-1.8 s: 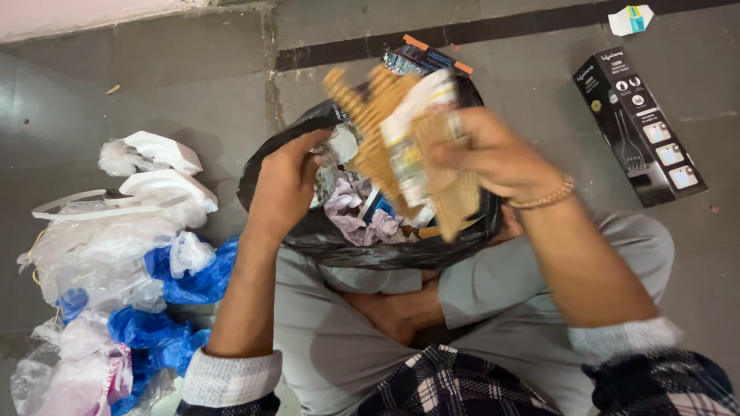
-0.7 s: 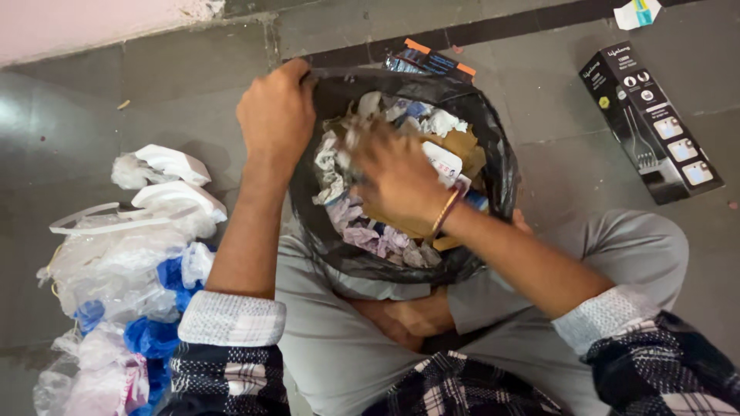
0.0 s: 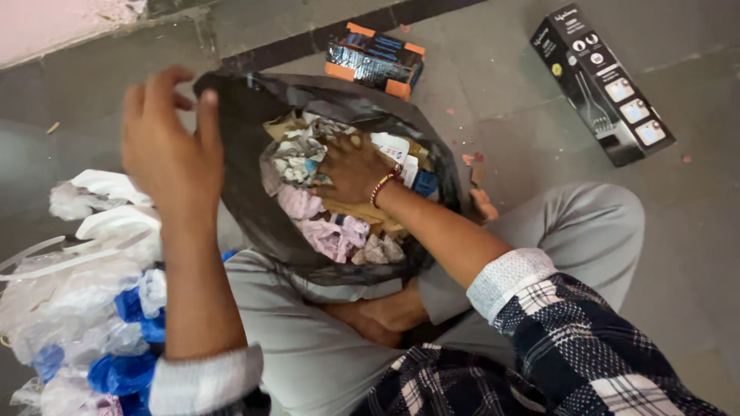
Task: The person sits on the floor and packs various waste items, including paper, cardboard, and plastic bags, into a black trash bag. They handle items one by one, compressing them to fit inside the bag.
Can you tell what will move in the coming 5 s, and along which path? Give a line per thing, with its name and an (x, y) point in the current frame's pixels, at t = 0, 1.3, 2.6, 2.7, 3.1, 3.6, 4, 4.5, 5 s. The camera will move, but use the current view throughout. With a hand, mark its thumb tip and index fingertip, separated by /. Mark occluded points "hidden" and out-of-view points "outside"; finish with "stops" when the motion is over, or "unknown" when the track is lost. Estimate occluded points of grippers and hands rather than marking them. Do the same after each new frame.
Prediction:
black trash bag with paper waste: (335, 179) (326, 168) (317, 167) (324, 167) (332, 166) (323, 178) (339, 179) stops
small black, orange and blue box: (375, 60) (372, 50) (308, 156) (315, 154) (323, 136) (311, 158) (327, 149) (321, 165) (319, 169)
left hand: (210, 102)/(188, 86) (302, 256)/(262, 227) (250, 252)/(233, 221) (251, 252)/(233, 220) (253, 254)/(236, 219) (253, 235)/(240, 198) (276, 267)/(252, 235) (277, 282)/(225, 207) (342, 251)/(353, 183)
right hand: (315, 195)/(322, 168) (396, 77)/(403, 71) (332, 210)/(324, 190) (338, 197)/(336, 152) (316, 193)/(294, 151) (321, 218)/(293, 176) (316, 219)/(287, 172) (320, 194)/(292, 159) (400, 158)/(401, 135)

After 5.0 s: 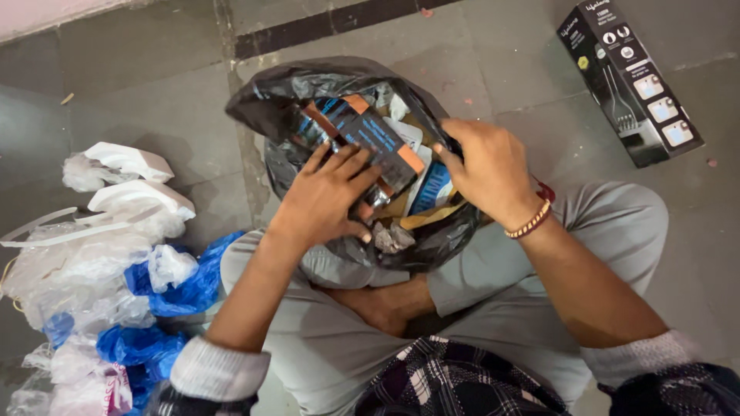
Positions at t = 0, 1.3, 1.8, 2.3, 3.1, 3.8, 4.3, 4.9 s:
black trash bag with paper waste: (370, 162) (378, 150) (377, 155) (374, 140) (377, 138) (376, 146) (405, 151) (390, 167)
small black, orange and blue box: (361, 148) (341, 113) (341, 113) (341, 113) (341, 113) (341, 113) (389, 133) (381, 158)
left hand: (363, 236)/(380, 168) (384, 225)/(368, 184) (375, 170)/(367, 161) (394, 193)/(406, 120) (385, 146)/(400, 131) (397, 169)/(377, 137) (418, 172)/(407, 117) (418, 197)/(412, 150)
right hand: (433, 144)/(437, 121) (381, 263)/(407, 222) (384, 245)/(411, 226) (406, 185)/(432, 175) (433, 221)/(492, 130) (445, 139)/(452, 134) (557, 90)/(571, 94) (611, 102)/(679, 55)

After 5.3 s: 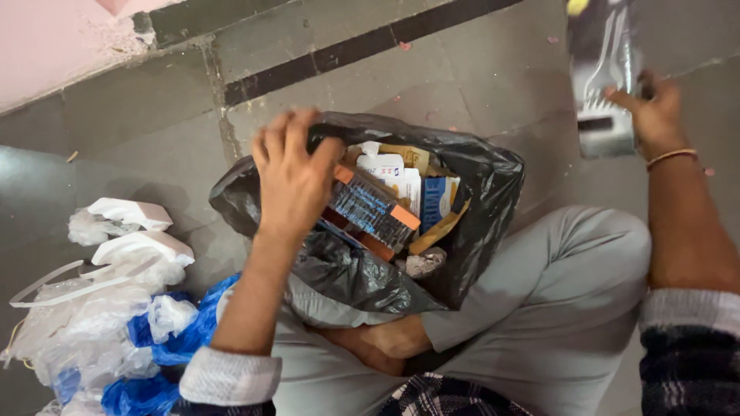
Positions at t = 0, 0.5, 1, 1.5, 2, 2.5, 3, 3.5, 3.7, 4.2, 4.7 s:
black trash bag with paper waste: (376, 210) (396, 226) (390, 218) (377, 207) (372, 213) (381, 200) (380, 212) (386, 214) (386, 215) (369, 208) (363, 213)
long black Lifelong water heater box: (606, 69) (436, 118) (363, 145) (316, 168) (297, 168) (324, 145) (324, 139) (318, 165) (316, 162) (303, 162) (286, 167)
left hand: (330, 159)/(334, 145) (330, 109)/(334, 89) (315, 64)/(312, 58) (274, 64)/(275, 53) (226, 62)/(223, 47) (353, 278)/(354, 221) (323, 223)/(313, 207) (305, 169)/(312, 157) (319, 161)/(324, 153) (255, 149)/(260, 131) (242, 143)/(241, 139)
right hand: (608, 95)/(634, 71) (436, 187)/(423, 126) (455, 212)/(466, 134) (418, 210)/(398, 128) (369, 196)/(357, 128) (391, 185)/(381, 108) (386, 186)/(391, 104) (394, 198)/(378, 124) (389, 196)/(380, 122) (376, 205)/(358, 145) (367, 206)/(341, 141)

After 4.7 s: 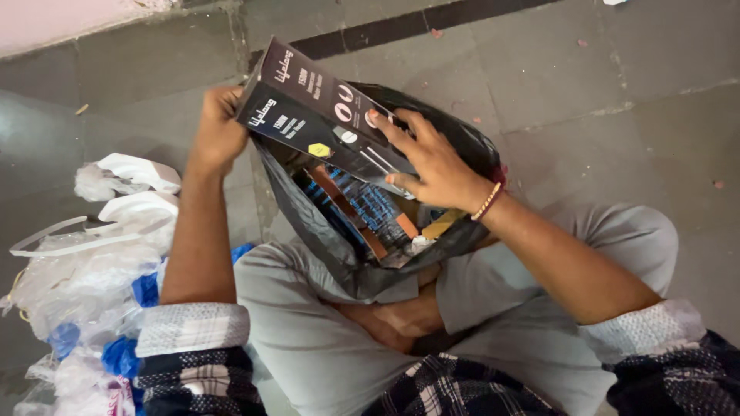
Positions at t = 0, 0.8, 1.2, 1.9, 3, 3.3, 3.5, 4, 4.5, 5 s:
black trash bag with paper waste: (376, 194) (381, 200) (381, 200) (367, 192) (371, 203) (374, 195) (368, 171) (388, 157) (369, 168) (354, 176)
long black Lifelong water heater box: (338, 125) (358, 106) (383, 113) (371, 136) (376, 138) (386, 129) (380, 121) (243, 144) (280, 348) (283, 338)
left hand: (261, 108)/(261, 104) (345, 249)/(338, 201) (325, 267)/(336, 254) (365, 178)/(359, 174) (392, 121)/(312, 66) (391, 100)/(322, 41) (384, 75)/(300, 34) (164, 71)/(98, 16) (315, 366)/(360, 298) (347, 264)/(349, 203)
right hand: (387, 185)/(373, 114) (399, 177)/(394, 107) (409, 130)/(432, 80) (403, 173)/(415, 120) (405, 137)/(405, 140) (413, 129)/(413, 134) (434, 105)/(433, 112) (461, 93)/(462, 98) (460, 101)/(467, 111) (431, 126)/(434, 124)

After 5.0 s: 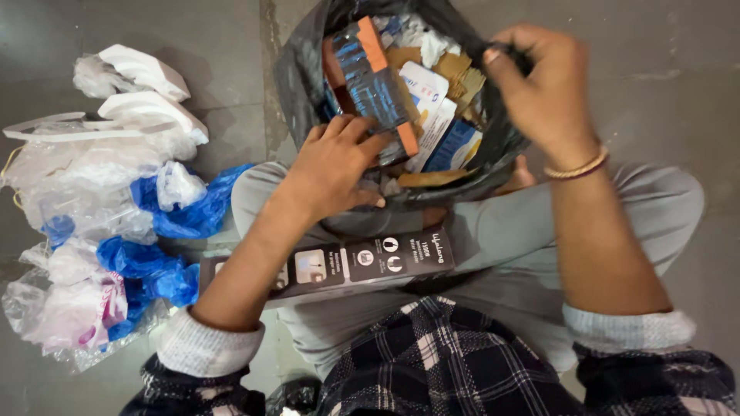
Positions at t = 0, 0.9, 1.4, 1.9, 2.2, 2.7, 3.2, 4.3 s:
black trash bag with paper waste: (399, 104) (395, 105) (396, 100) (415, 92) (423, 90) (425, 87) (416, 81) (416, 83)
long black Lifelong water heater box: (327, 266) (327, 266) (327, 266) (327, 266) (327, 266) (327, 266) (327, 266) (341, 251)
left hand: (377, 201)/(387, 136) (371, 143)/(385, 112) (340, 176)/(357, 147) (409, 126)/(428, 107) (423, 102)/(432, 94) (434, 65)/(423, 75) (421, 80)/(404, 54) (354, 299)/(381, 204)
right hand: (491, 55)/(494, 54) (408, 160)/(387, 130) (434, 159)/(418, 152) (416, 156)/(428, 141) (445, 135)/(443, 125) (405, 134)/(455, 55) (411, 85)/(434, 23) (393, 112)/(402, 42)

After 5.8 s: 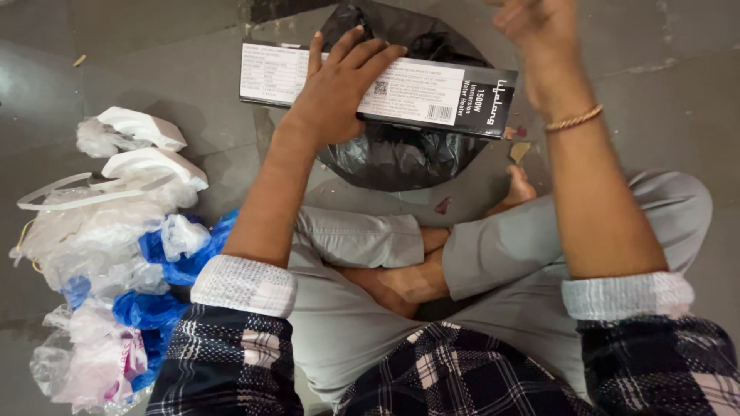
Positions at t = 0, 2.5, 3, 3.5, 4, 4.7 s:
black trash bag with paper waste: (405, 116) outside (523, 6) stops
crumpled black plastic bag: hidden hidden outside (182, 409) (368, 142) (380, 126)
left hand: (351, 118)/(399, 48) (254, 335)/(251, 319) (298, 401)/(299, 392) (175, 411)/(166, 398) (435, 257)/(440, 239) (359, 169)/(345, 165)
right hand: (493, 13)/outside outside (490, 97)/(481, 53) (489, 102)/(485, 62) (411, 170)/(399, 121) (423, 66)/(403, 62)

